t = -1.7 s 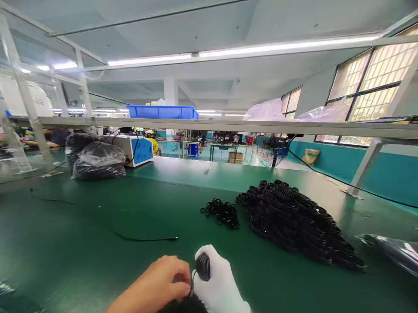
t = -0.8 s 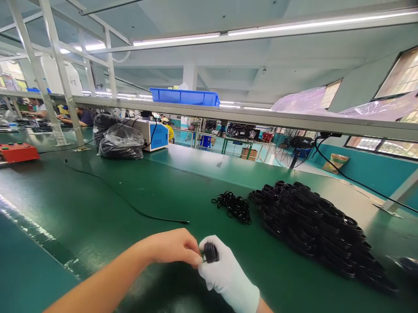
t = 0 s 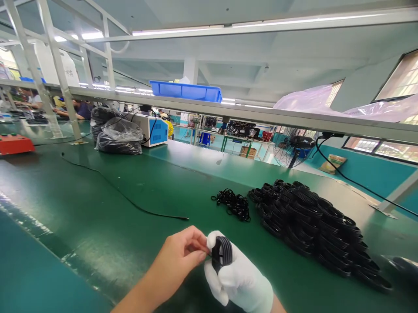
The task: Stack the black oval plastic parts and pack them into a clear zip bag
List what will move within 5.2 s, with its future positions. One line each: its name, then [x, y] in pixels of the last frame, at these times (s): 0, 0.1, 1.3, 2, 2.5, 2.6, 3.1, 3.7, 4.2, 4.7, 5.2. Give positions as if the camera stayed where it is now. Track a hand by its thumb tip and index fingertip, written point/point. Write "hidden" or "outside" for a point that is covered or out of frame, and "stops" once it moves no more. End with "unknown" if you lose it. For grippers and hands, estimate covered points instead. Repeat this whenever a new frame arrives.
black coiled cable: [222, 254] [223, 255] [205, 257] [206, 256] [202, 258] [201, 258] [201, 252] [201, 259] [201, 254] [207, 256] [206, 253]
left hand: [204, 254]/[208, 249] [211, 254]/[211, 250] [200, 240]/[211, 235] [204, 248]/[200, 255] [192, 248]/[204, 246] [191, 248]/[204, 246] [192, 242]/[205, 240] [193, 242]/[203, 243] [192, 243]/[204, 241] [190, 235]/[196, 232] [190, 236]/[196, 232]
right hand: [223, 276]/[212, 248] [222, 275]/[212, 248] [211, 260]/[195, 246] [201, 267]/[197, 251] [198, 282]/[191, 253] [196, 281]/[190, 253] [203, 263]/[193, 248] [203, 242]/[197, 252] [197, 266]/[194, 250] [214, 255]/[197, 242] [210, 252]/[198, 241]

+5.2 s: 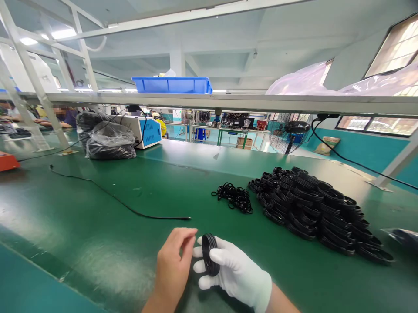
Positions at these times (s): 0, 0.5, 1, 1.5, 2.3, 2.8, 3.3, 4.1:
left hand: [193, 238]/[198, 233] [197, 244]/[209, 239] [195, 241]/[207, 240] [202, 235]/[205, 239] [203, 245]/[210, 229] [206, 241]/[209, 232] [209, 256]/[206, 263] [204, 254]/[206, 258]
right hand: [214, 253]/[201, 243] [204, 270]/[198, 250] [207, 271]/[196, 245] [216, 261]/[205, 243] [222, 248]/[196, 263] [212, 250]/[200, 248] [212, 252]/[199, 249] [206, 278]/[201, 245]

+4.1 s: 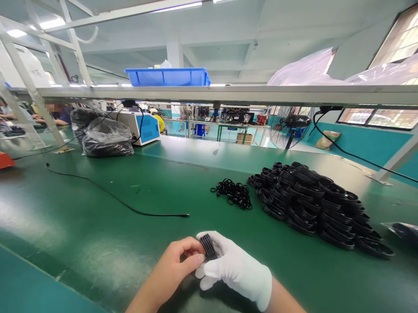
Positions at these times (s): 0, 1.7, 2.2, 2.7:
black coiled cable: [208, 248] [239, 199] [275, 188] hidden
left hand: [202, 252]/[204, 256] [189, 230]/[189, 232] unknown
right hand: [203, 277]/[199, 243] [239, 209]/[241, 196] [265, 190]/[268, 184] [238, 210]/[231, 204]

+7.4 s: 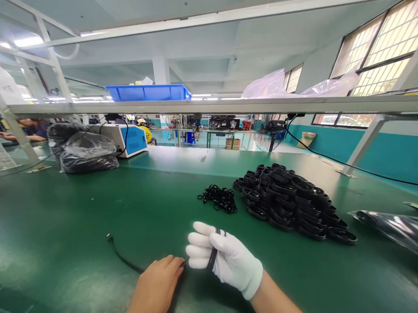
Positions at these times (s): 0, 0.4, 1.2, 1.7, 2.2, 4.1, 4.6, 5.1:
black cable with plug ends: [212, 257] [204, 280] [207, 257] [192, 304] [198, 299] [200, 309] [194, 294] [194, 280]
left hand: [178, 266]/[184, 273] [192, 275]/[190, 277] [183, 290]/[191, 296] [186, 280]/[182, 274] [186, 272]/[188, 277] [198, 297]/[213, 289] [185, 274]/[202, 281] [189, 271]/[191, 261]
right hand: [219, 238]/[210, 237] [196, 276]/[183, 276] [199, 246]/[193, 236] [181, 301]/[168, 306] [189, 287]/[173, 309] outside outside/[180, 254] [180, 302]/[175, 303]

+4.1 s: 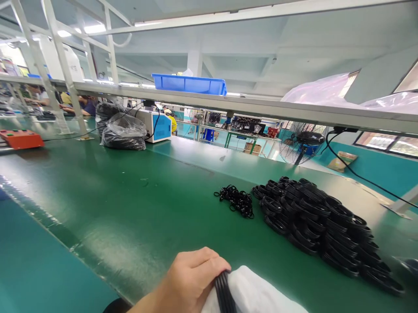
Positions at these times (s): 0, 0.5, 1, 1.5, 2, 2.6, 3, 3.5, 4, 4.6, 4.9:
black cable with plug ends: [224, 292] [213, 277] [214, 265] [212, 271] [209, 271] [218, 262] [232, 246] [233, 232] [216, 244] [219, 248] [209, 256]
small black elastic band: hidden hidden hidden hidden hidden hidden hidden [213, 231] [210, 240] [206, 252] [213, 267]
left hand: [223, 281]/[236, 279] [207, 257]/[222, 268] [209, 256]/[210, 247] [202, 257]/[207, 255] [196, 259]/[211, 257] [203, 241]/[211, 233] [234, 210]/[235, 208] [215, 225]/[208, 233] unknown
right hand: [227, 307]/[208, 297] outside/[198, 238] [202, 280]/[195, 279] [199, 291]/[192, 283] [198, 301]/[199, 291] [207, 274]/[202, 267] [228, 252]/[213, 243] [218, 236]/[221, 227] [210, 254]/[217, 247] [207, 264]/[201, 239] [201, 276]/[215, 231]

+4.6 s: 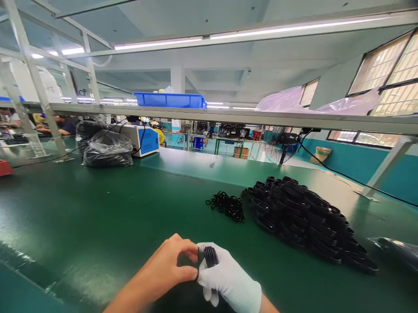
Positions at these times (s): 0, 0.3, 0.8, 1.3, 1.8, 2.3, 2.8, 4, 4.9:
black cable with plug ends: [211, 259] [203, 270] [207, 263] [219, 262] [215, 263] [197, 274] [200, 265] [194, 270] [193, 269]
small black elastic band: [198, 266] [206, 282] [197, 263] [204, 269] hidden hidden hidden hidden hidden
left hand: [191, 274]/[199, 259] [202, 292]/[207, 262] [194, 258]/[196, 272] [196, 268]/[199, 270] [204, 252]/[198, 248] [192, 257]/[201, 262] [191, 252]/[195, 255] [185, 261]/[197, 256] [184, 256]/[197, 253]
right hand: [199, 279]/[193, 253] [195, 293]/[208, 242] [205, 286]/[200, 261] [218, 296]/[210, 260] [211, 287]/[201, 255] [198, 268]/[190, 252] [200, 279]/[193, 251] [186, 298]/[184, 264] [191, 284]/[182, 263]

